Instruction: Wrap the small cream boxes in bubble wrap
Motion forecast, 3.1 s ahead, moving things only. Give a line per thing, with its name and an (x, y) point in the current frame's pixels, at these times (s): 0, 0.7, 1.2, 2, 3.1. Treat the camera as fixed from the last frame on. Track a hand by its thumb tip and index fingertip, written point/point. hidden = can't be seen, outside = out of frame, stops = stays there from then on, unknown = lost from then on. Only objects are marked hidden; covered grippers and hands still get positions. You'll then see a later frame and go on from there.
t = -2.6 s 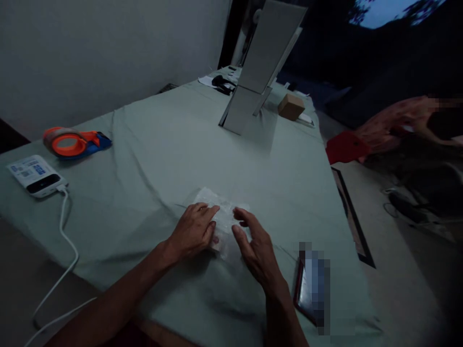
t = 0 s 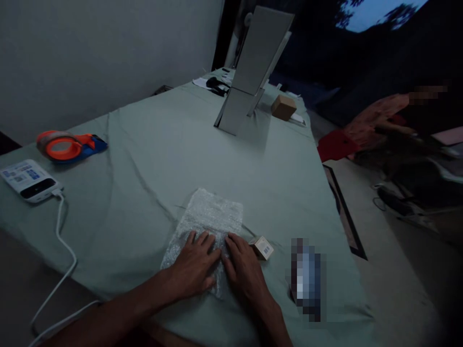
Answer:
small cream box: (262, 249) (244, 239) (221, 230) (215, 234) (215, 236)
left hand: (214, 280)/(222, 254) (219, 286)/(225, 248) (199, 263)/(204, 250) (194, 266)/(203, 251) (188, 278)/(203, 257)
right hand: (228, 256)/(223, 240) (244, 245)/(250, 226) (220, 238)/(223, 219) (218, 247)/(222, 221) (219, 246)/(220, 225)

